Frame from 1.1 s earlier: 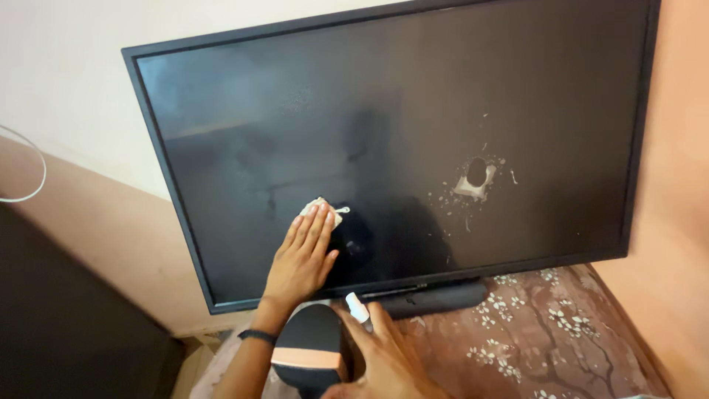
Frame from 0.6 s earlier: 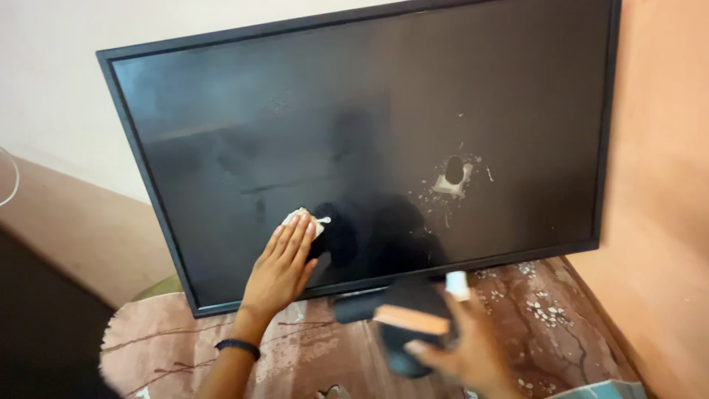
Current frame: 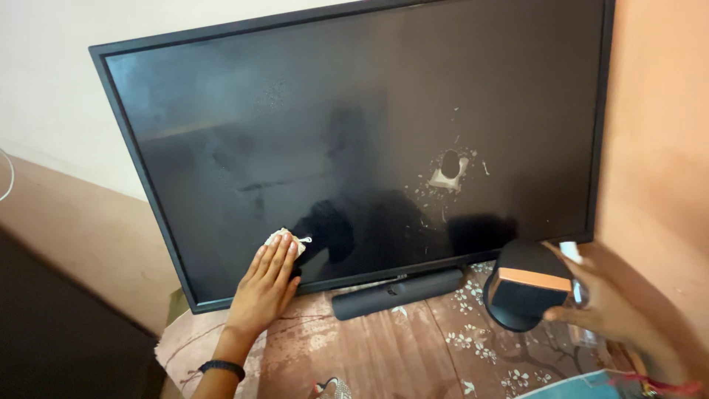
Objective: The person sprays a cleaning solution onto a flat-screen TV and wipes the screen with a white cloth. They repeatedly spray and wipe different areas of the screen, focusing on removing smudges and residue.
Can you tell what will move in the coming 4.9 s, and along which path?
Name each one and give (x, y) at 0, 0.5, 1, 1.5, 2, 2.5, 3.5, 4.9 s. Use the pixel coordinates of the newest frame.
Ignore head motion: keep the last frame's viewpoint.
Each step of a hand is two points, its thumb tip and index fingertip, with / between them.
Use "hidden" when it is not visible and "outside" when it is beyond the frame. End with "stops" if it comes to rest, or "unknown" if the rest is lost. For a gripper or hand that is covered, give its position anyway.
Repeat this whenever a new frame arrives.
white cloth: (285, 244) (350, 240) (365, 237) (283, 236) (329, 228) (343, 218) (376, 183) (343, 101)
clear spray bottle with white nozzle: (578, 295) (410, 271) (415, 261) (410, 267) (416, 267) (417, 265) (426, 216) (429, 239)
left hand: (298, 276)/(291, 240) (365, 278)/(363, 242) (376, 276)/(377, 234) (301, 273)/(291, 233) (335, 268)/(336, 227) (352, 254)/(350, 210) (383, 221)/(383, 180) (358, 143)/(349, 99)
right hand: (546, 306)/(557, 246) (391, 260)/(411, 213) (402, 250)/(422, 214) (395, 256)/(408, 219) (402, 256)/(416, 219) (405, 254)/(421, 218) (412, 202)/(429, 164) (416, 224)/(440, 195)

